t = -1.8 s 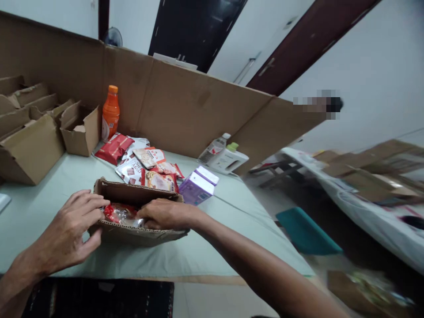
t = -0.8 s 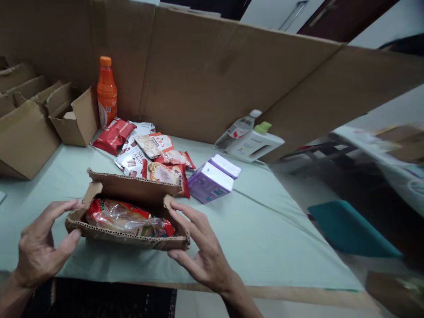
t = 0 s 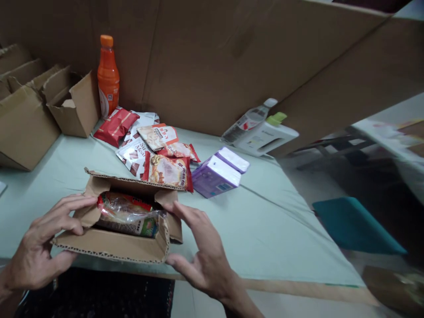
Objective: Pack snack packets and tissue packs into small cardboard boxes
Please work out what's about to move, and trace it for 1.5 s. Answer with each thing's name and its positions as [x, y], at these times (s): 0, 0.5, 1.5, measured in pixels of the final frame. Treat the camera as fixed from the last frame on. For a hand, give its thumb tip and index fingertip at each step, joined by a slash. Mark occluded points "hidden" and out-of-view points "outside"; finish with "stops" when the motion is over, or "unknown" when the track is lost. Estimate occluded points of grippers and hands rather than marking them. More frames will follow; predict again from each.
small cardboard box with taped lid: [123, 221] [125, 224] [130, 208]
left hand: [75, 237]/[81, 239] [74, 239]/[89, 239] [88, 208]/[102, 197]
right hand: [162, 247]/[169, 202] [169, 248]/[164, 236] [150, 244]/[135, 209]

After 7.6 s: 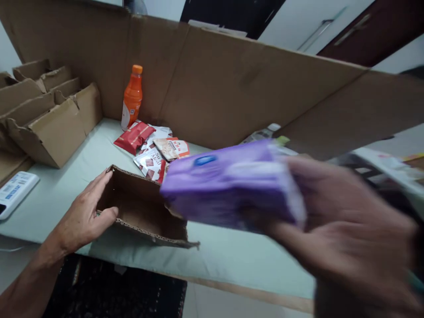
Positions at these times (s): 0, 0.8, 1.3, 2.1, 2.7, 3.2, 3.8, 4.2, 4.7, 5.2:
small cardboard box: [144, 208] [137, 205] [136, 196] [153, 196] [140, 203] [131, 201] [145, 199] [140, 199] [138, 202] [135, 198]
purple tissue pack: hidden [150, 188] [113, 195] [123, 197] [123, 197] [123, 197] [123, 197] [123, 197] hidden hidden
purple tissue pack: hidden [224, 172] [224, 172] [271, 168] [159, 195] [147, 200] [154, 202] [155, 201] hidden hidden
left hand: [117, 205]/[112, 172] [116, 212]/[116, 175] [115, 205]/[119, 180] [122, 205]/[116, 197] [134, 207]/[115, 205] [127, 211]/[120, 197] [129, 212]/[118, 187] [108, 211]/[106, 184] [110, 196]/[108, 176] [107, 198]/[114, 185]

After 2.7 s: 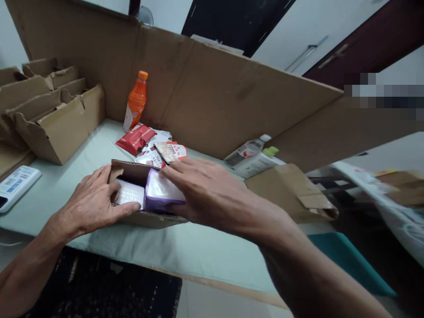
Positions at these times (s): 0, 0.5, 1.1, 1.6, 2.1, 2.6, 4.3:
small cardboard box: [146, 199] [137, 197] [151, 195] [147, 195] [143, 198] [140, 194] [337, 252]
purple tissue pack: [164, 192] [153, 196] [155, 200] [160, 197] hidden hidden hidden
left hand: [139, 203]/[119, 201] [133, 206]/[124, 194] [135, 207]/[123, 184] [115, 205]/[115, 179] [116, 191]/[115, 172] [112, 193]/[119, 182] [147, 222]/[156, 212]
right hand: [169, 197]/[164, 185] [153, 203]/[156, 192] [156, 214]/[155, 199] [173, 194]/[165, 194] [167, 197]/[160, 190] [155, 230]/[144, 189] [291, 245]/[293, 229]

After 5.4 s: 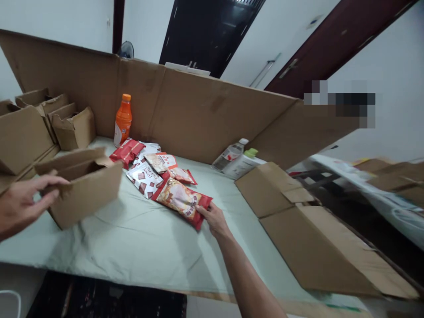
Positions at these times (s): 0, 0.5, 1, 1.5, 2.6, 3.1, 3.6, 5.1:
small cardboard box: [83, 185] [149, 232] [154, 222] [152, 224] [148, 227] [153, 230] [152, 228] [157, 233]
red-edged snack packet: [182, 200] [193, 205] [196, 209] [202, 212] [134, 232] [149, 237] stops
white pouch with brown squares: [144, 178] [144, 178] [144, 178] [144, 178] [144, 178] [142, 179] [137, 179] [143, 224]
white pouch with brown squares: hidden hidden hidden hidden hidden hidden [148, 164] [154, 174]
left hand: [61, 191]/[68, 185] [108, 236]/[122, 233] [112, 229]/[119, 232] [107, 231]/[113, 234] [107, 240]/[114, 244] [112, 239]/[120, 240] [112, 237]/[125, 241] [116, 241]/[129, 241]
right hand: [194, 204]/[196, 201] [209, 203]/[215, 193] [197, 204]/[199, 203] [210, 212]/[216, 214] [155, 239]/[141, 238] [157, 188]/[158, 187] [142, 185]/[146, 181] [157, 179]/[154, 177]

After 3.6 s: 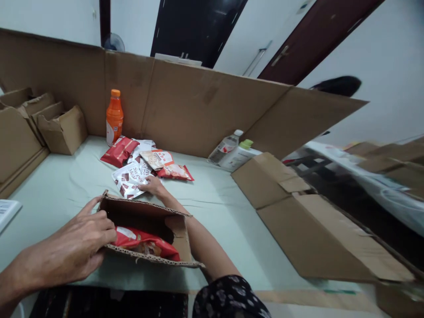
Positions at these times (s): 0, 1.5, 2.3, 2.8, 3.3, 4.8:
small cardboard box: [147, 231] [151, 234] [151, 227] [148, 226] [149, 226] [232, 207]
white pouch with brown squares: [131, 179] [137, 228] [137, 228] [137, 228] [137, 228] hidden
white pouch with brown squares: [142, 163] [148, 173] [212, 183] [140, 220] hidden hidden
left hand: [103, 246]/[117, 250] [107, 250]/[122, 249] [107, 246]/[121, 250] [103, 250]/[112, 252] [101, 243]/[116, 239] [142, 228]/[147, 212]
right hand: [137, 186]/[141, 181] [152, 178]/[148, 176] [227, 195]/[229, 197] [159, 227]/[148, 211] unknown

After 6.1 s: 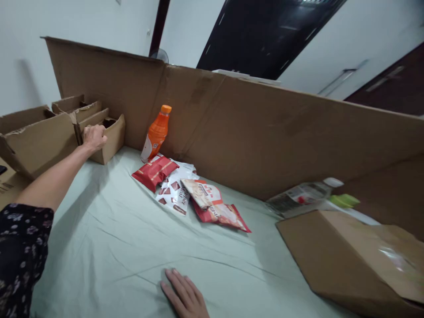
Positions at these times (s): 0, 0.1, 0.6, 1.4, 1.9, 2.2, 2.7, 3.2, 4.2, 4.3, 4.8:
small cardboard box: [106, 138] [105, 146] [188, 293] [224, 314] outside outside outside outside outside outside outside
white and orange snack pouch: [202, 192] [202, 192] [202, 192] [237, 184] [258, 292] [251, 283] [232, 272] [214, 286] [188, 306] [188, 306] hidden
red snack packet with pale print: [222, 215] [222, 215] [222, 215] [222, 215] [222, 215] [222, 215] [222, 215] [222, 215] outside outside [150, 262]
left hand: [107, 126]/[108, 132] [103, 139]/[102, 143] [120, 291]/[138, 315] [115, 279]/[139, 297] [116, 298]/[135, 312] [120, 299]/[138, 317] [117, 297]/[138, 308] outside outside outside outside
right hand: outside/[158, 284] outside/[158, 283] [232, 275]/[201, 250] [254, 192]/[239, 189] [247, 276]/[239, 238] [268, 295]/[254, 292] [242, 291]/[230, 288] outside/[152, 303] [338, 279]/[312, 243] outside/[297, 274] [162, 277]/[154, 258]

